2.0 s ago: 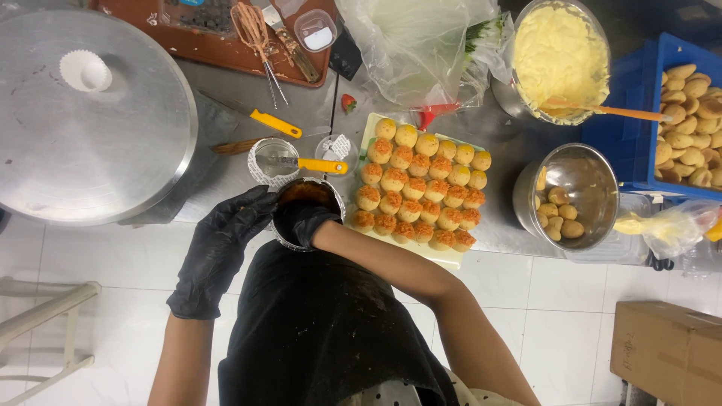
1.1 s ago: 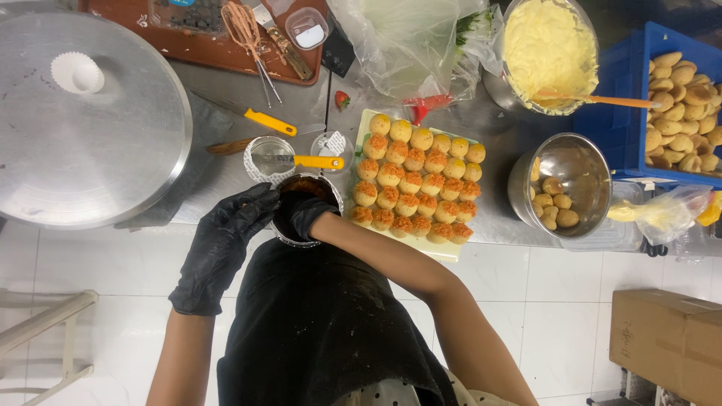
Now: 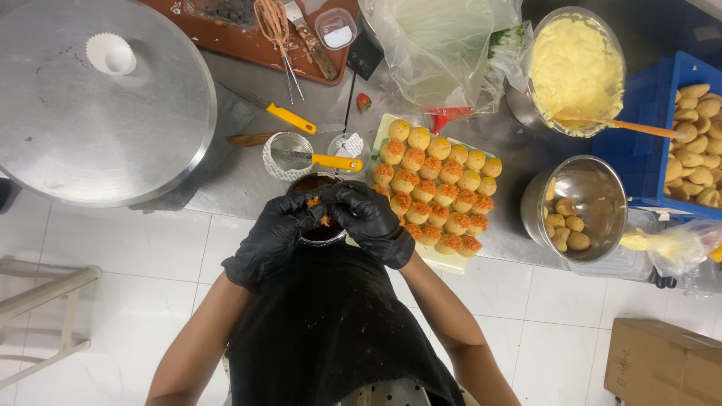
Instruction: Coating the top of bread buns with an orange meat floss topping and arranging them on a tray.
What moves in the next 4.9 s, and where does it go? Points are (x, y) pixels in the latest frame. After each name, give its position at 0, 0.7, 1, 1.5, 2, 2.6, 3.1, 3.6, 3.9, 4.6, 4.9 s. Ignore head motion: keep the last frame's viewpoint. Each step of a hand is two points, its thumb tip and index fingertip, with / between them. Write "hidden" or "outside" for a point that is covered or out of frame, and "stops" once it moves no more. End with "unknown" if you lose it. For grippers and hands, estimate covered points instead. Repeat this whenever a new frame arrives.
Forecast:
left hand: (321, 214)/(328, 199) (304, 201)/(312, 185) (310, 212)/(314, 191) (315, 222)/(316, 184) (312, 216)/(317, 201) (312, 211)/(320, 193) (311, 202)/(319, 188) (315, 213)/(321, 191) (309, 217)/(322, 185) (307, 208)/(314, 182) (309, 207)/(315, 183)
right hand: (336, 211)/(326, 194) (324, 217)/(314, 191) (319, 223)/(308, 191) (330, 227)/(315, 200) (340, 219)/(324, 202) (338, 219)/(325, 201) (315, 230)/(313, 191) (314, 228)/(303, 198) (319, 226)/(311, 204) (464, 182)/(471, 165) (468, 185)/(473, 171)

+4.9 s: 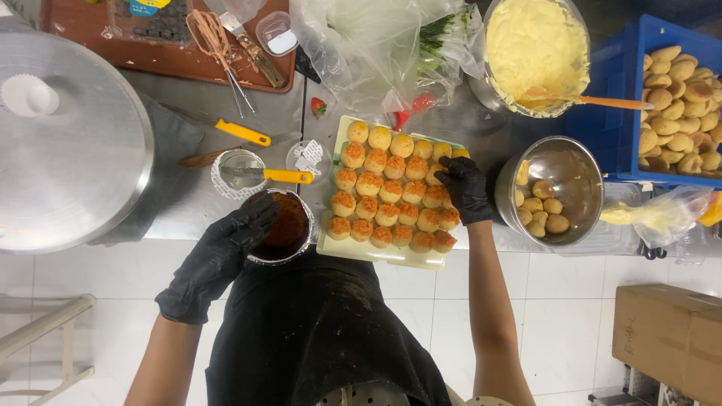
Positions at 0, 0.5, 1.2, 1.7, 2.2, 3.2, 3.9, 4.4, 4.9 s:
left hand: (261, 227)/(268, 200) (259, 226)/(266, 200) (261, 227)/(269, 201) (258, 224)/(266, 200) (257, 222)/(265, 199) (256, 222)/(265, 197) (253, 225)/(261, 197) (232, 222)/(241, 194) (214, 232)/(228, 210)
right hand: (440, 177)/(443, 163) (445, 179)/(440, 162) (439, 172)/(438, 165) (443, 178)/(438, 162) (450, 172)/(443, 160) (438, 181)/(438, 159) (443, 182)/(437, 169) (318, 227)/(308, 214) (273, 223)/(277, 216)

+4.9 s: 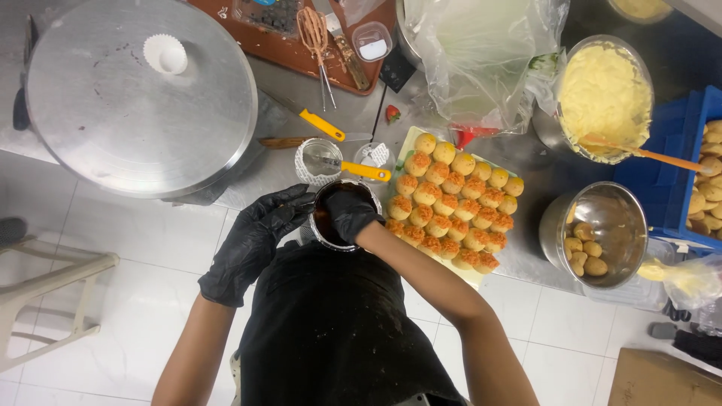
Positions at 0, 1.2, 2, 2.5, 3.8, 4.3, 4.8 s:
clump of orange meat floss: hidden (329, 207) (302, 209) (342, 214) (331, 211) (330, 209) (331, 218)
left hand: (294, 207)/(304, 190) (328, 214)/(330, 197) (299, 208)/(306, 195) (334, 222)/(336, 206) (334, 221)/(338, 203) (333, 218)/(337, 203) (339, 229)/(348, 210)
right hand: (322, 212)/(325, 206) (358, 222)/(353, 208) (318, 215)/(323, 206) (354, 218)/(349, 208) (348, 220)/(340, 200) (338, 229)/(328, 199) (343, 230)/(325, 207)

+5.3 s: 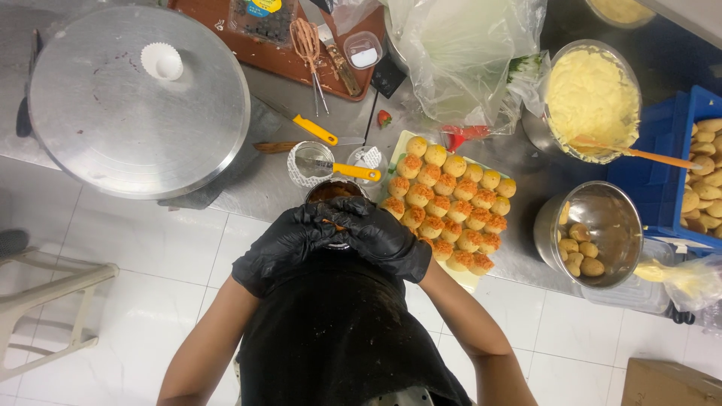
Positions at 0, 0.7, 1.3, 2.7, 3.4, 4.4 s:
clump of orange meat floss: (333, 224) (362, 222) hidden hidden (511, 202) (511, 202)
left hand: (330, 228)/(341, 211) (332, 214)/(350, 205) (327, 204)/(346, 199) (324, 201)/(341, 192) (308, 192)/(332, 187) (286, 206)/(295, 191)
right hand: (345, 234)/(320, 210) (364, 230)/(357, 213) (517, 204)/(514, 194) (512, 210)/(507, 199) (527, 198)/(528, 186) (337, 208)/(333, 198)

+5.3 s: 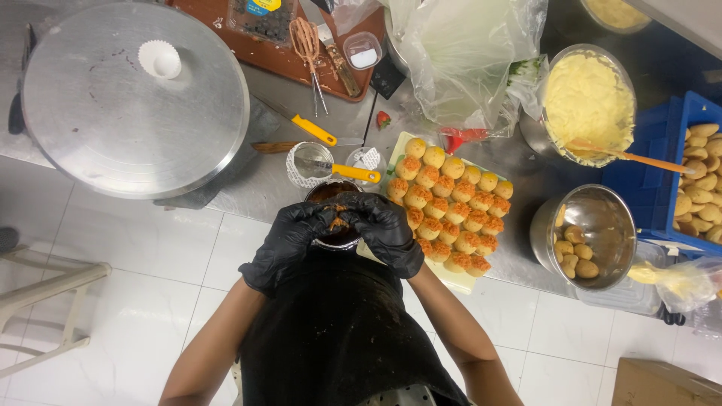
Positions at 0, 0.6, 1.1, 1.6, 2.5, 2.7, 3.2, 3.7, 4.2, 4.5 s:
clump of orange meat floss: (336, 218) (329, 213) (331, 203) (374, 179) (431, 147) (420, 143) (418, 142) (416, 143) stops
left hand: (329, 216)/(334, 211) (326, 214)/(330, 202) (333, 210)/(337, 192) (336, 233)/(348, 198) (339, 217)/(350, 205) (336, 218)/(348, 205) (336, 214)/(348, 203) (326, 219)/(338, 204) (322, 221)/(334, 206) (317, 223)/(329, 207)
right hand: (350, 220)/(346, 204) (362, 224)/(349, 206) (347, 218)/(345, 196) (343, 233)/(330, 215) (426, 154)/(432, 141) (419, 150)/(423, 136) (420, 147)/(420, 133) (421, 144)/(422, 135) (419, 151)/(417, 139) (419, 150)/(417, 139)

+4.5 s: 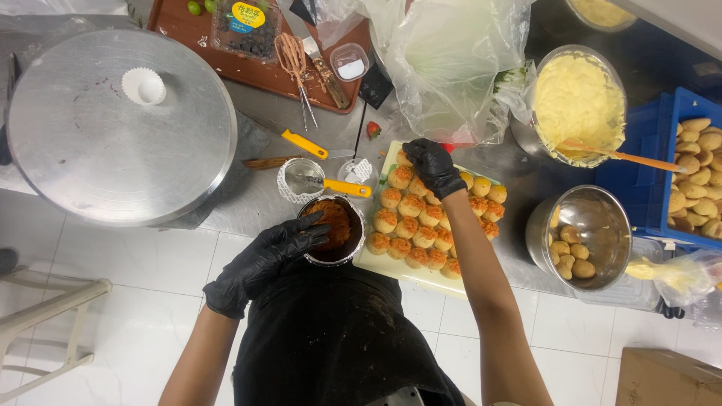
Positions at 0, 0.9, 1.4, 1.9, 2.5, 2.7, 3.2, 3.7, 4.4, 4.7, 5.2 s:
clump of orange meat floss: hidden hidden (323, 222) (324, 220) (320, 224) (315, 217) (324, 223) (330, 227) (413, 172) (438, 155) (426, 158)
left hand: (309, 240)/(320, 223) (276, 223)/(291, 207) (309, 240)/(311, 207) (320, 228)/(325, 213) (321, 230)/(326, 217) (312, 224)/(316, 209) (324, 232)/(326, 216) (328, 234)/(335, 213) (317, 235)/(328, 219) (315, 236)/(326, 220) (311, 235)/(323, 223)
right hand: (409, 157)/(406, 146) (295, 225)/(296, 225) (330, 226)/(322, 211) (342, 230)/(335, 211) (337, 239)/(334, 218) (345, 235)/(338, 218) (332, 244)/(325, 214) (338, 244)/(327, 213) (407, 199)/(405, 176) (433, 161)/(435, 145) (437, 166)/(426, 150)

